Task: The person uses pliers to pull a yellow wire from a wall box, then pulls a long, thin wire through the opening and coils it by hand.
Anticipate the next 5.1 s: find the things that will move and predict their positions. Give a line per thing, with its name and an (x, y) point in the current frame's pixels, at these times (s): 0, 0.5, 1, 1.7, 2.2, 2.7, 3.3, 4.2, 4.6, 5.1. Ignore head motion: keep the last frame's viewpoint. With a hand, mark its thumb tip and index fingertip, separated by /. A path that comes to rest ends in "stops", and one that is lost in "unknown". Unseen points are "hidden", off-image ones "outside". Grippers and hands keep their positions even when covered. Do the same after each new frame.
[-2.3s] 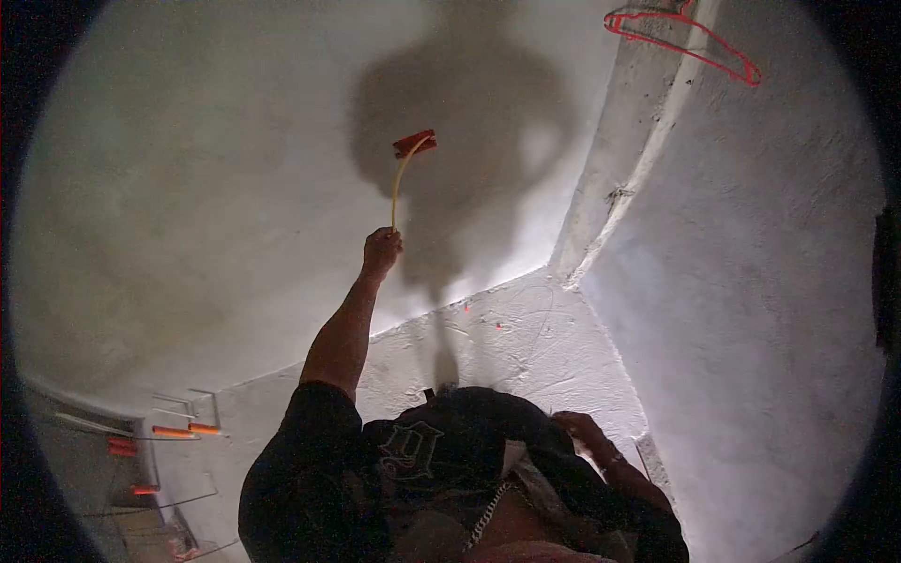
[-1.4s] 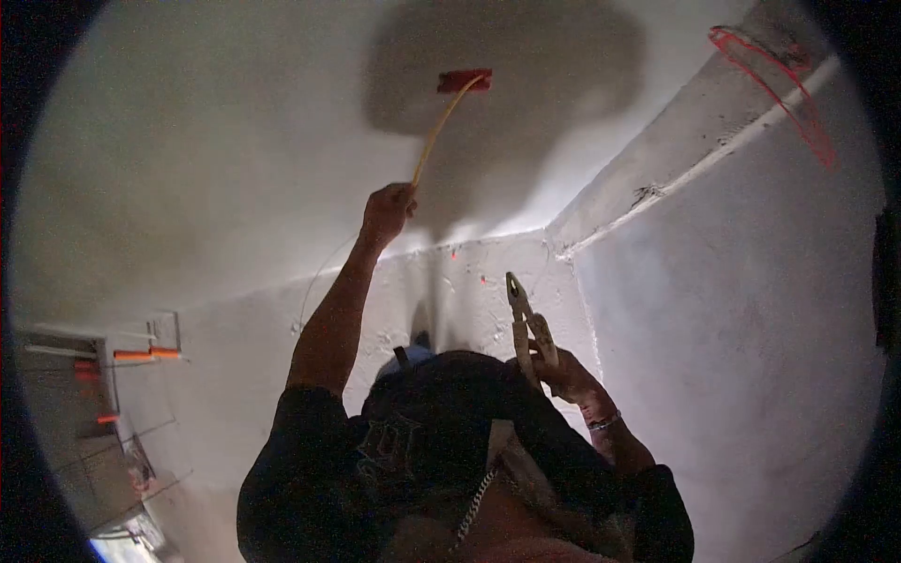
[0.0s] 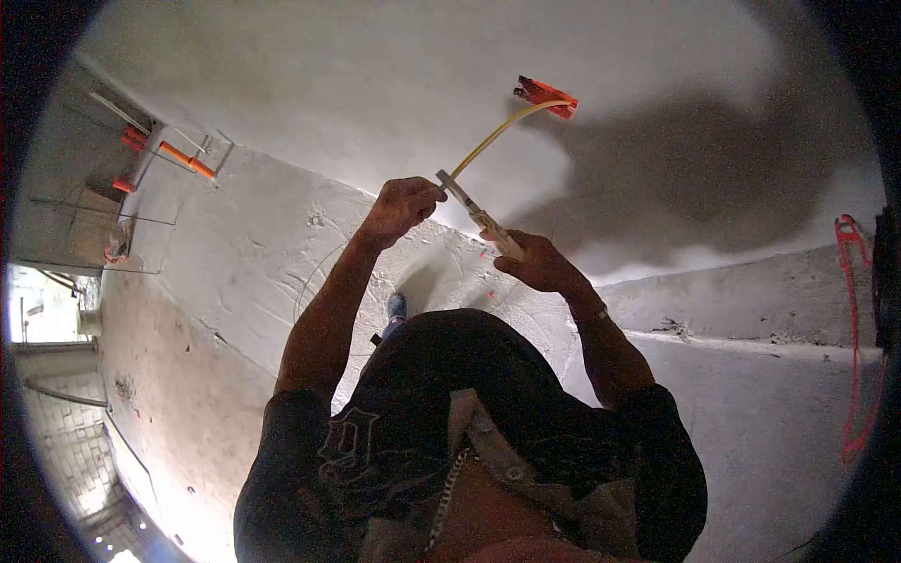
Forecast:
pliers with cream handles: (481, 220) (463, 199) (460, 205) (456, 205) (460, 220) (480, 240) (485, 208) (462, 219) (457, 230) (465, 250)
yellow electrical wire: (503, 127) (498, 123) (502, 126) (502, 127) (507, 125) (511, 144) (515, 153) (508, 142) (508, 139) (504, 122)
long thin metal wire with taped tip: (313, 270) (322, 259) (329, 247) (321, 257) (278, 265) (271, 252) (278, 257) (296, 251) (300, 264) (302, 330)
left hand: (439, 197)/(442, 202) (437, 179)/(439, 189) (440, 186)/(440, 194) (438, 186)/(441, 193) (431, 182)/(431, 182) (440, 211)/(435, 208) (430, 218)/(434, 211) (435, 196)/(440, 204) (437, 197)/(440, 207) (297, 286)/(302, 273)
right hand: (496, 265)/(490, 235) (481, 238)/(481, 222) (471, 246)/(476, 242) (466, 248)/(477, 243) (464, 253)/(458, 266) (476, 280)/(475, 279) (483, 251)/(488, 251) (471, 260)/(465, 260) (460, 264)/(455, 274) (470, 284)/(474, 284)

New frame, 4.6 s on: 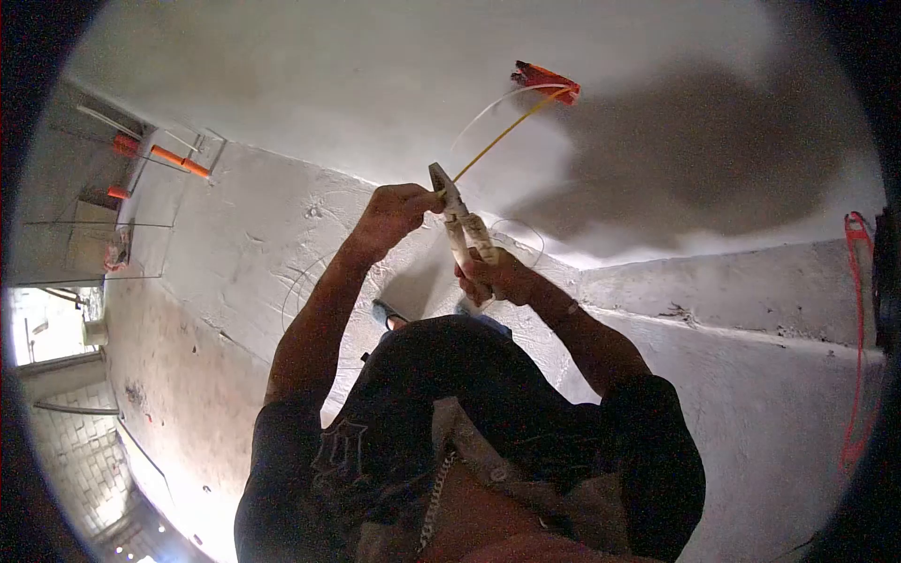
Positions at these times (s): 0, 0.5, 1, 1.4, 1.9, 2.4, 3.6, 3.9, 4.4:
pliers with cream handles: (460, 228) (469, 246) (338, 252) (273, 256) (224, 261) hidden (167, 316) (158, 319) (147, 277)
yellow electrical wire: (510, 128) (505, 111) hidden hidden hidden hidden hidden hidden hidden
long thin metal wire with taped tip: (298, 279) (307, 332) (259, 359) (231, 374) (213, 367) (207, 360) (220, 387) (201, 380) (186, 408)
left hand: (438, 198)/(441, 208) (299, 288)/(303, 274) (312, 383)/(311, 383) (251, 384)/(259, 387) (235, 385)/(249, 381) (223, 379)/(225, 375) (221, 395)/(232, 395) (199, 383)/(209, 387) (179, 388)/(186, 392)
right hand: (465, 264)/(460, 274) (476, 281)/(480, 280) (496, 313)/(514, 314) (347, 238)/(361, 230) (237, 254)/(240, 247) (214, 231)/(217, 222) (168, 304)/(168, 297) (159, 304)/(159, 299) (149, 275)/(152, 271)

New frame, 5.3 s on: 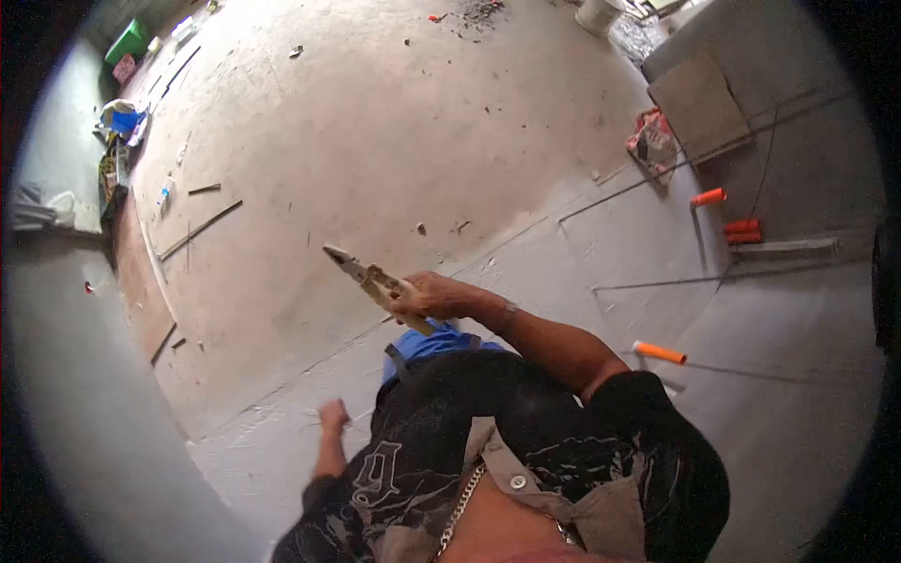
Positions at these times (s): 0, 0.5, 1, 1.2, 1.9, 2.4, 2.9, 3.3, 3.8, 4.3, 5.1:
pliers with cream handles: (376, 284) (643, 149) (647, 76) (625, 50) (512, 13) outside outside outside outside outside outside
long thin metal wire with taped tip: hidden hidden hidden (383, 262) (343, 147) (439, 110) (472, 123) (439, 118) (485, 125) (482, 95) hidden
left hand: (346, 406)/(343, 407) (379, 259)/(378, 244) (526, 167)/(518, 174) (538, 163)/(527, 160) (494, 67)/(490, 69) (481, 16)/(484, 18) (471, 15)/(467, 19) (471, 17)/(475, 18) (479, 34)/(481, 33) (498, 24)/(499, 30) unknown
right hand: (395, 307)/(399, 305) (629, 159)/(620, 152) (660, 69)/(638, 69) (648, 33)/(615, 29) (522, 14)/(512, 15) outside outside outside outside outside outside

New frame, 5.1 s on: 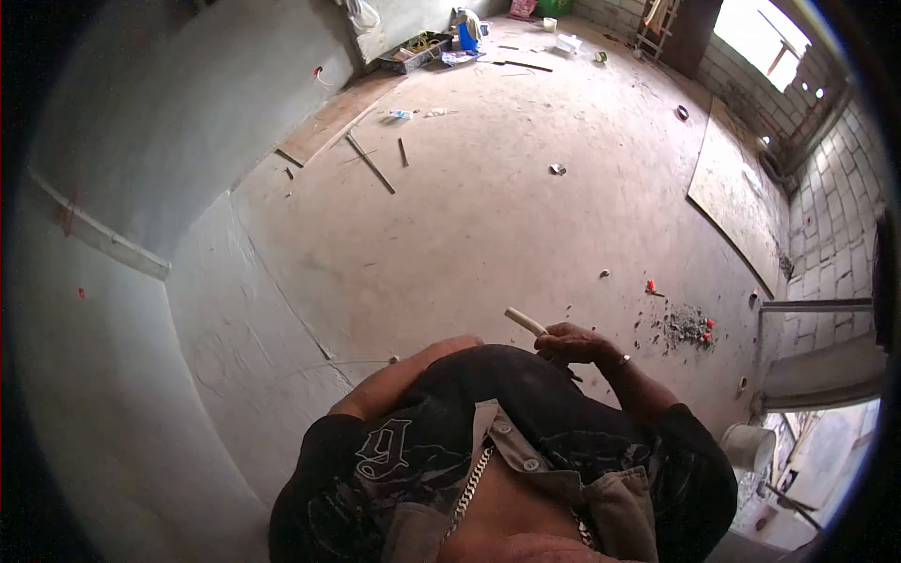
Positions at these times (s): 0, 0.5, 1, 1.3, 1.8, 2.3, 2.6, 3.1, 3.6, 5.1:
pliers with cream handles: (539, 334) (548, 327) (505, 327) (499, 340) hidden hidden hidden hidden hidden hidden
long thin metal wire with taped tip: hidden hidden hidden hidden (401, 358) (422, 342) (453, 330) (404, 306) (174, 266) (224, 444)
right hand: (541, 340)/(540, 351) (549, 337)/(550, 343) (512, 350)/(517, 347) (507, 348)/(523, 356) (420, 301)/(412, 312) (433, 275)/(427, 287) (433, 269)/(426, 284) (460, 216)/(457, 224) (187, 210)/(180, 219) (198, 411)/(195, 404)

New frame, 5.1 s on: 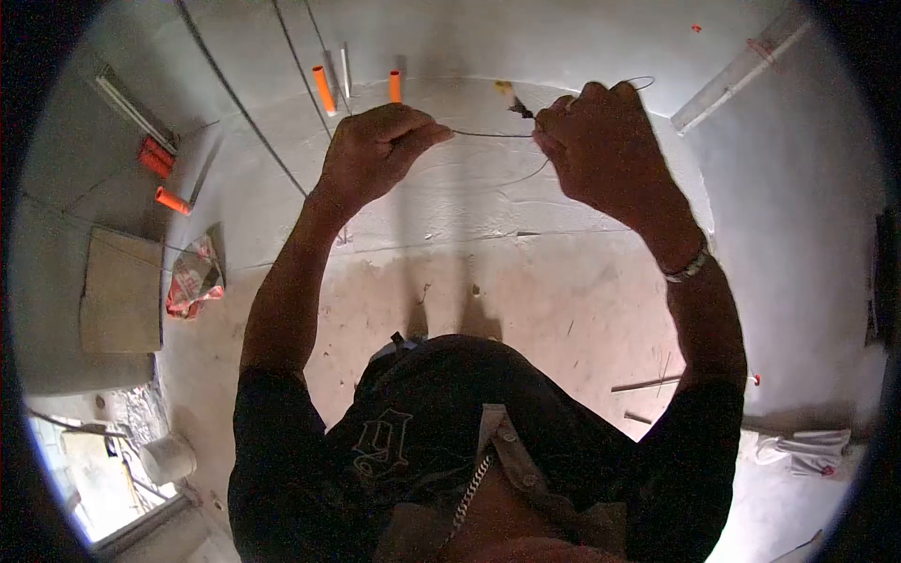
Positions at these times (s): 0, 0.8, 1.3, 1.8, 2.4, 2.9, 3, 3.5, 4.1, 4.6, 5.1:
long thin metal wire with taped tip: (493, 135) (453, 156) (514, 144) (544, 154) (527, 374) (512, 285) (513, 274) (506, 254) (537, 213) (458, 261) (429, 250)
left hand: (443, 137)/(434, 130) (383, 132)/(379, 127) (459, 128)/(442, 115) (482, 114)/(475, 107) (543, 230)/(575, 205) (504, 281)/(500, 257) (500, 271)/(493, 249) (481, 249)/(463, 248) (513, 192)/(521, 170) (446, 224)/(430, 241) (397, 257)/(393, 240)
right hand: (550, 132)/(560, 132) (527, 197)/(526, 225) (555, 185)/(546, 216) (599, 215)/(581, 228) (563, 242)/(548, 257) (524, 295)/(517, 304) (525, 295)/(523, 292) (536, 273)/(529, 267) (559, 246)/(541, 242) (489, 298)/(482, 275) (468, 264)/(465, 252)

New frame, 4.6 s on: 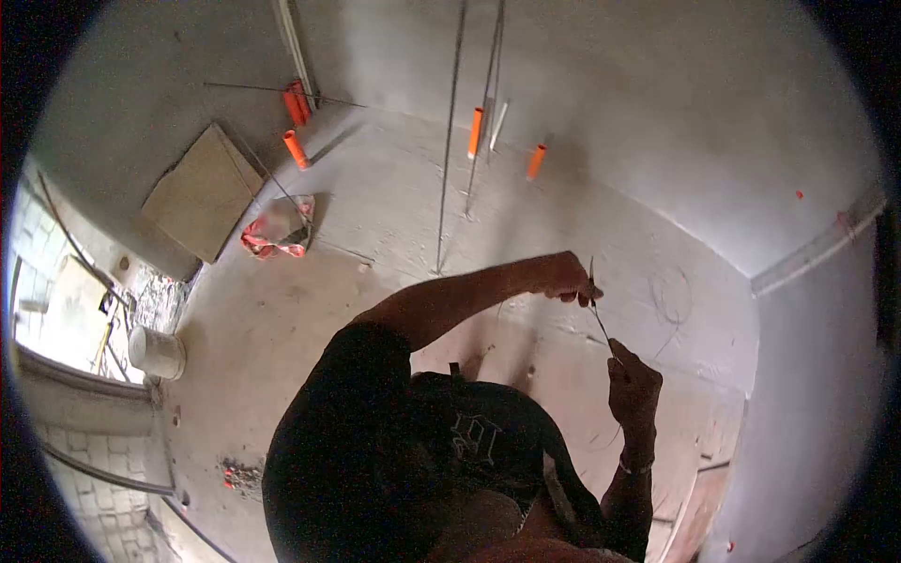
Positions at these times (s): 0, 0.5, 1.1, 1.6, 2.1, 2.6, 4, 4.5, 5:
long thin metal wire with taped tip: (601, 325) (586, 307) (607, 319) (603, 280) (573, 256) (575, 228) (585, 254) (594, 288) (722, 331)
left hand: (601, 295)/(580, 302) (558, 302)/(558, 289) (555, 328)/(569, 326) (567, 274)/(576, 262) (540, 245)/(540, 241) (546, 211)/(532, 195) (579, 255)/(581, 236) (570, 240)/(569, 229) (643, 399)/(650, 376)
right hand: (617, 359)/(618, 341) (612, 329)/(611, 320) (632, 333)/(629, 331) (628, 310)/(618, 310) (594, 286)/(590, 284) (599, 245)/(594, 246) (592, 265)/(590, 294) (603, 340)/(602, 353) (693, 353)/(684, 361)

